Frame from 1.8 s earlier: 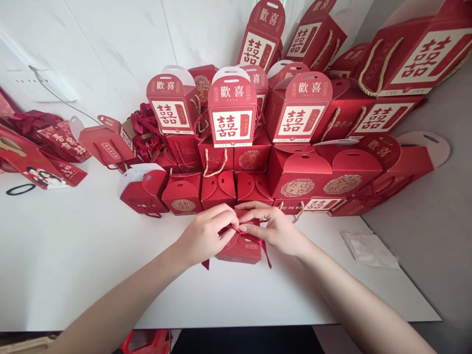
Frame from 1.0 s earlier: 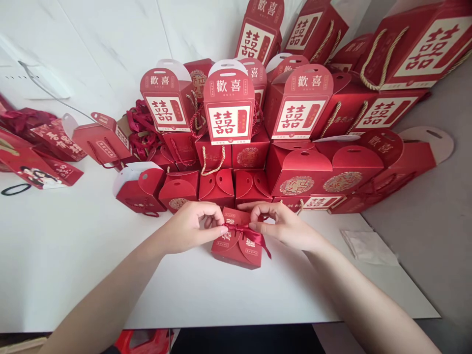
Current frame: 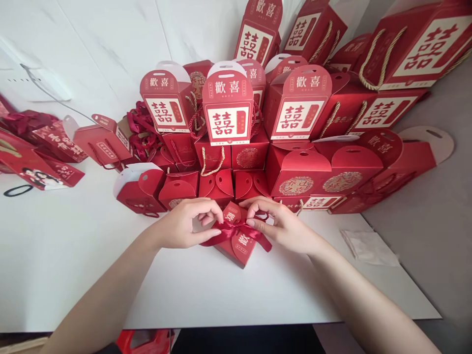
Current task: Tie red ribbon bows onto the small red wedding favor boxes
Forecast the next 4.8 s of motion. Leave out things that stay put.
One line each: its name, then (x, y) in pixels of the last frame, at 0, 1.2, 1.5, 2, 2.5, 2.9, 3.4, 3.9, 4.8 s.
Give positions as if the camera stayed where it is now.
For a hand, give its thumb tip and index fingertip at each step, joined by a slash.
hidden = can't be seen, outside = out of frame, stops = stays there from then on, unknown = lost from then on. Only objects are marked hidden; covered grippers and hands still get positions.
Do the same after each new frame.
left hand: (218, 230)/(220, 225) (221, 233)/(231, 233) (220, 224)/(228, 221) (229, 236)/(221, 231) (230, 213)/(213, 227) (229, 223)/(221, 235) (227, 222)/(212, 236) (229, 232)/(211, 232) (230, 219)/(211, 231)
right hand: (249, 223)/(251, 222) (249, 220)/(250, 224) (249, 218)/(252, 231) (248, 218)/(256, 232) (249, 222)/(257, 236) (252, 222)/(256, 235) (251, 224)/(259, 235) (253, 221)/(251, 226) (264, 233)/(276, 232)

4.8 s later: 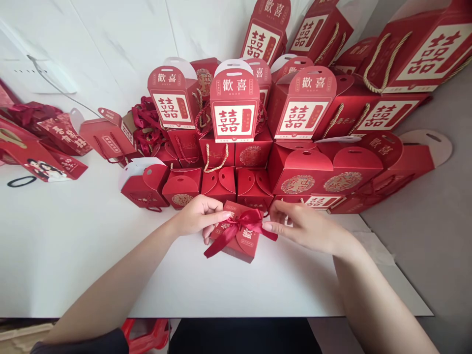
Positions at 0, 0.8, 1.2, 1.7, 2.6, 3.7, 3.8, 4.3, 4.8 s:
small red favor box with double-happiness label: (237, 233) (232, 232) (228, 231) (233, 236) (236, 237) (235, 236) (235, 237) (235, 235) (236, 233)
left hand: (232, 214)/(214, 225) (229, 206)/(220, 222) (235, 215)/(213, 218) (240, 228)/(215, 222) (233, 236)/(215, 227) (226, 245)/(205, 226) (224, 243)/(205, 226) (226, 221)/(207, 231) (229, 222)/(205, 230)
right hand: (265, 228)/(276, 227) (246, 266)/(248, 262) (249, 262)/(236, 264) (257, 215)/(251, 214) (253, 227)/(256, 229) (253, 214)/(262, 225) (253, 214)/(262, 226) (251, 249)/(269, 247) (257, 222)/(272, 237)

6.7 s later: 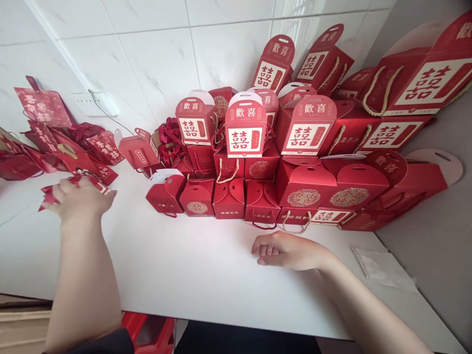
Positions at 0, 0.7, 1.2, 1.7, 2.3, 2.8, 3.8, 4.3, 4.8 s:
red satin ribbon bow: (49, 196) (59, 187) stops
small red favor box with gold medallion: (305, 186) (305, 186) (305, 181) (237, 251) stops
long red satin ribbon: hidden hidden hidden hidden (168, 128) (254, 219) (255, 214) (269, 218) (273, 205)
left hand: (135, 188)/(114, 179) (202, 178)/(200, 168) (217, 199)/(219, 189) (171, 156)/(171, 158) (170, 129)/(164, 118) (249, 241)/(266, 199) (223, 246)/(221, 249) (252, 201)/(239, 215) unknown
right hand: (261, 264)/(256, 258) (279, 210)/(275, 208) (332, 172)/(327, 175) (257, 256)/(255, 267) (265, 253)/(266, 252) (263, 197)/(240, 194) (292, 204)/(282, 205) (275, 242)/(263, 250) (277, 191)/(260, 203)

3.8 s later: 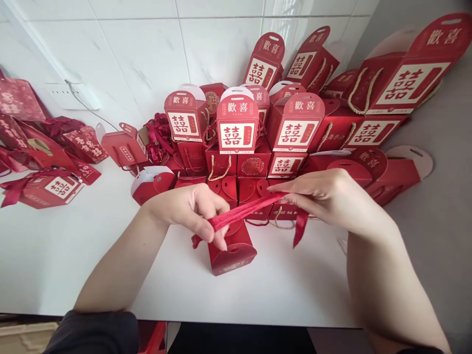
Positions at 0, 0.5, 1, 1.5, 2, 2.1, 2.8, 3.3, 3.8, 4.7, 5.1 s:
small red favor box with gold medallion: (231, 249) (231, 249) (231, 249) (231, 249) (231, 249) (231, 249) (231, 249) (231, 249) (231, 249) (240, 244) (239, 239)
long red satin ribbon: (247, 209) (261, 213) (265, 199) (243, 197) (251, 193) (251, 195) (255, 196) (230, 196) (255, 206) (267, 256) (276, 238)
left hand: (215, 242)/(213, 247) (244, 196)/(231, 211) unknown
right hand: (283, 198)/(273, 200) (267, 236)/(256, 244) (269, 185)/(253, 197) (261, 190)/(251, 192) (252, 217)/(253, 229) (252, 219)/(253, 231) (292, 229)/(300, 246) (258, 212)/(243, 181) (253, 189)/(246, 195) (276, 245)/(261, 251) (274, 234)/(274, 252)

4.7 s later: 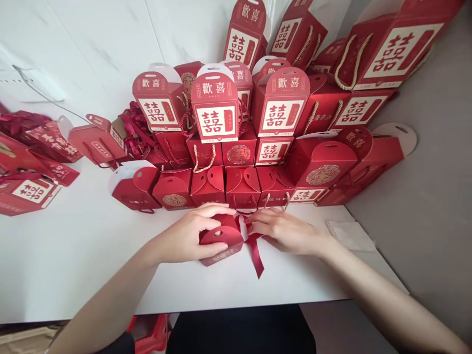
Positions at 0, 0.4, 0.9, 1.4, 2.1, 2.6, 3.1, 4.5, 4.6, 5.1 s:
long red satin ribbon: (254, 246) (260, 229) (252, 256) (245, 266) (235, 299) (247, 268) (239, 268) (238, 267) (239, 267) (234, 262)
left hand: (225, 248)/(213, 248) (217, 218)/(223, 225) (205, 220)/(217, 227) (210, 228)/(220, 230) (213, 222)/(218, 227) (219, 229)/(225, 229) (215, 229)/(228, 227) (218, 233)/(221, 237) (216, 231)/(217, 236) (205, 217)/(209, 215)
right hand: (263, 234)/(249, 241) (258, 225)/(258, 243) (244, 263)/(255, 296) (231, 263)/(241, 300) (226, 266)/(242, 268) (236, 272)/(251, 286) (233, 260)/(239, 285) (229, 252)/(230, 278) (230, 253)/(232, 277) (220, 222)/(222, 223)

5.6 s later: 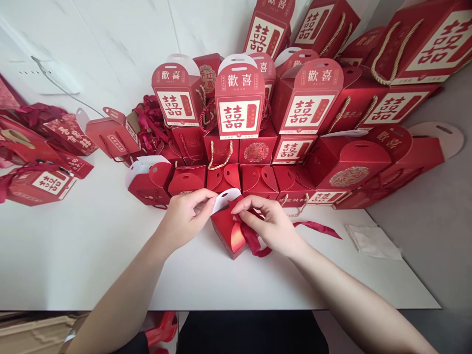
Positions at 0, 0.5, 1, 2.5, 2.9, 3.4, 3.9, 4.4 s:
long red satin ribbon: (257, 246) (260, 246) (261, 247) (260, 222) (249, 217) (248, 217) (244, 216) (252, 209)
left hand: (218, 201)/(221, 203) (222, 203)/(223, 206) (230, 201)/(231, 202) (222, 203)/(211, 221) (212, 214)/(196, 220) (208, 215)/(194, 223) (179, 203)/(166, 216) (146, 176)/(155, 195)
right hand: (239, 211)/(234, 215) (238, 207)/(227, 210) (238, 208)/(229, 212) (267, 229)/(277, 227) (286, 219)/(288, 223) (286, 216)/(291, 224) (293, 216)/(294, 218) (312, 176)/(306, 170)

